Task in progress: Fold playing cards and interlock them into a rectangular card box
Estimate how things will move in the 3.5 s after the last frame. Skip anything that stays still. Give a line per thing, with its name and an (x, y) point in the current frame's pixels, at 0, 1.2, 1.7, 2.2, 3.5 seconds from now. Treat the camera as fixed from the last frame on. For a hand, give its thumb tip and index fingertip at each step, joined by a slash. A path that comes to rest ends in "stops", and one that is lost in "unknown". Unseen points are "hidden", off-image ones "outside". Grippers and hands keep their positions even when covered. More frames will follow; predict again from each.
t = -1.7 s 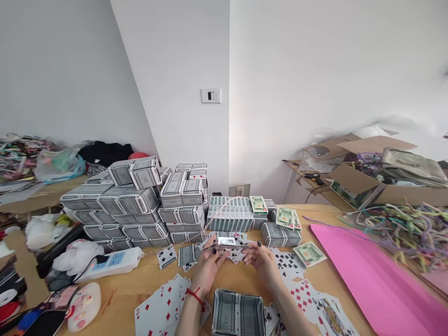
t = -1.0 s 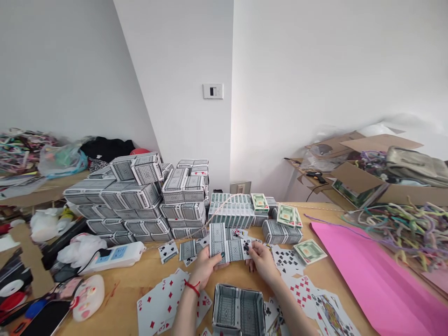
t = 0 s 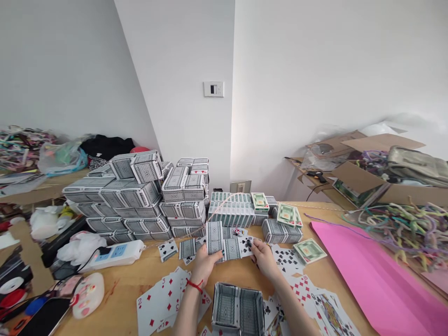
right hand: (249, 242)/(254, 254) (246, 251)/(250, 261) (247, 252)/(246, 257) (247, 250)/(246, 257) (249, 245)/(250, 254)

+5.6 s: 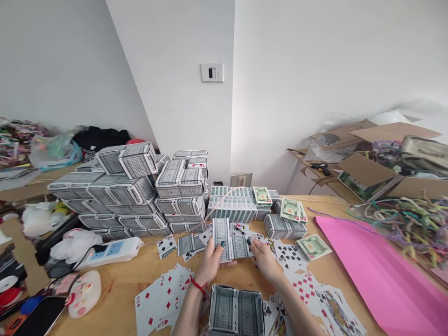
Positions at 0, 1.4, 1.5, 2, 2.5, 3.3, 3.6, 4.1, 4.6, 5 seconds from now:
interlocked folded playing cards: (227, 242) (227, 240) (226, 240) (225, 238) (222, 237) (223, 238) (222, 238) (226, 239) (225, 238) (226, 251)
left hand: (224, 244)/(221, 232) (233, 248)/(224, 233) (234, 249)/(224, 234) (228, 247)/(223, 235) (227, 246)/(221, 235) (228, 248)/(221, 235) (228, 248)/(221, 237) (233, 250)/(226, 236) (226, 248)/(225, 233) (226, 249)/(225, 238)
right hand: (249, 241)/(253, 252) (243, 245)/(247, 254) (242, 246)/(246, 256) (246, 246)/(247, 254) (244, 245)/(241, 247) (242, 252)/(241, 255) (239, 246)/(241, 256) (244, 242)/(243, 253) (243, 243)/(241, 249) (251, 243)/(247, 229)

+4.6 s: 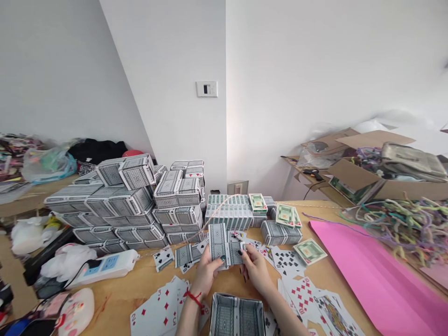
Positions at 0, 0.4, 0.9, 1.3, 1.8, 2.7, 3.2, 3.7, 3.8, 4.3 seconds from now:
interlocked folded playing cards: (223, 246) (225, 260) (226, 254) (218, 250) (214, 250) (215, 248) (219, 249) (221, 256) (223, 256) (227, 250)
folded black-suit playing card: hidden hidden hidden (235, 257) (230, 258) (246, 254) (259, 249) (256, 251) (258, 253) (246, 246)
left hand: (224, 257)/(223, 241) (224, 257)/(223, 246) (229, 260)/(230, 251) (219, 252)/(218, 247) (215, 252)/(213, 256) (213, 249)/(213, 245) (216, 250)/(215, 244) (216, 259)/(216, 241) (218, 261)/(216, 242) (218, 250)/(215, 240)
right hand: (241, 251)/(239, 258) (248, 250)/(244, 236) (241, 254)/(237, 243) (240, 255)/(239, 242) (236, 259)/(234, 249) (252, 244)/(250, 243) (257, 245)/(252, 242) (249, 252)/(249, 250) (251, 250)/(251, 253) (251, 248)/(251, 251)

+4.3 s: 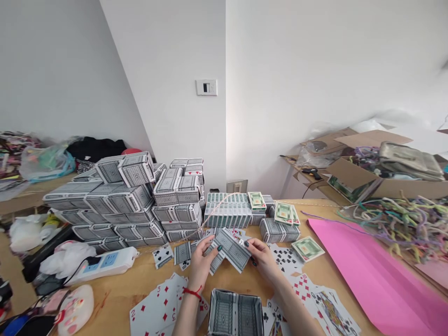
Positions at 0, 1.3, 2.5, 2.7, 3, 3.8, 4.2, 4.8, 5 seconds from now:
interlocked folded playing cards: (225, 247) (217, 243) stops
folded black-suit playing card: (244, 244) (244, 246) (241, 256) (242, 256) (241, 259) (240, 262) (239, 262) (238, 263) (236, 261)
left hand: (217, 247)/(214, 238) (218, 247)/(218, 251) (219, 245)/(215, 258) (219, 245)/(214, 259) (219, 245)/(215, 258) stops
right hand: (249, 245)/(249, 249) (252, 244)/(252, 250) (245, 252)/(248, 256) (245, 253)/(247, 257) (242, 256)/(243, 259) (241, 260)/(240, 262) (239, 259)/(239, 261) (235, 257)/(236, 260) (238, 259)/(239, 260)

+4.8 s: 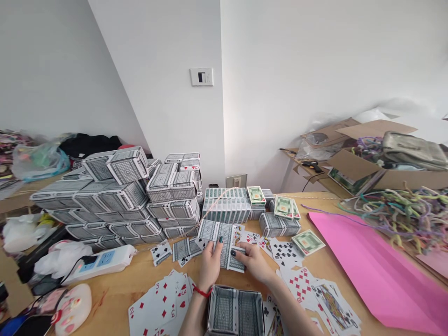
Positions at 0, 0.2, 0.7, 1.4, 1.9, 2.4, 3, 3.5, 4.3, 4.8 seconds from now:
folded black-suit playing card: (237, 259) (235, 257) (235, 258) (241, 250) stops
left hand: (222, 241)/(218, 254) (218, 241)/(216, 253) (220, 241)/(218, 253) (217, 246)/(223, 243) (222, 252)/(228, 246) (222, 257)/(226, 244) (225, 257)/(229, 245) (222, 250)/(227, 248) (224, 252)/(229, 254) (223, 251)/(229, 249)
right hand: (234, 253)/(235, 255) (237, 255)/(238, 255) (237, 257)/(240, 258) (241, 245)/(240, 249) (241, 246)/(241, 251) (243, 244)/(243, 249) (242, 245)/(241, 251) (242, 246)/(240, 251) (239, 248)/(239, 256) (240, 247)/(244, 256)

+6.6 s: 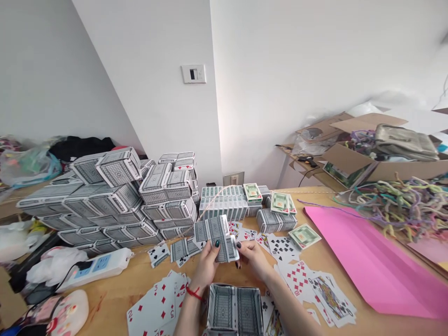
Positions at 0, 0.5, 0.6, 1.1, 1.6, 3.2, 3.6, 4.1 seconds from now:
interlocked folded playing cards: (214, 232) (210, 234) (211, 233) (211, 234) (215, 235) (225, 270) (224, 269) (219, 268)
folded black-suit playing card: (232, 248) (232, 244) (230, 244) (226, 248) (228, 250) (229, 242) (228, 241) (225, 241)
left hand: (218, 243)/(222, 238) (220, 243)/(215, 253) (220, 242)/(215, 253) (221, 244)/(219, 251) (223, 246)/(221, 252) (223, 244)/(229, 250) (224, 245)/(227, 238) (218, 245)/(221, 239)
right hand: (237, 244)/(240, 262) (238, 243)/(236, 241) (237, 245)/(233, 244) (230, 249)/(226, 240) (230, 246)/(228, 248) (233, 245)/(238, 252) (230, 247)/(226, 250) (237, 241)/(236, 247)

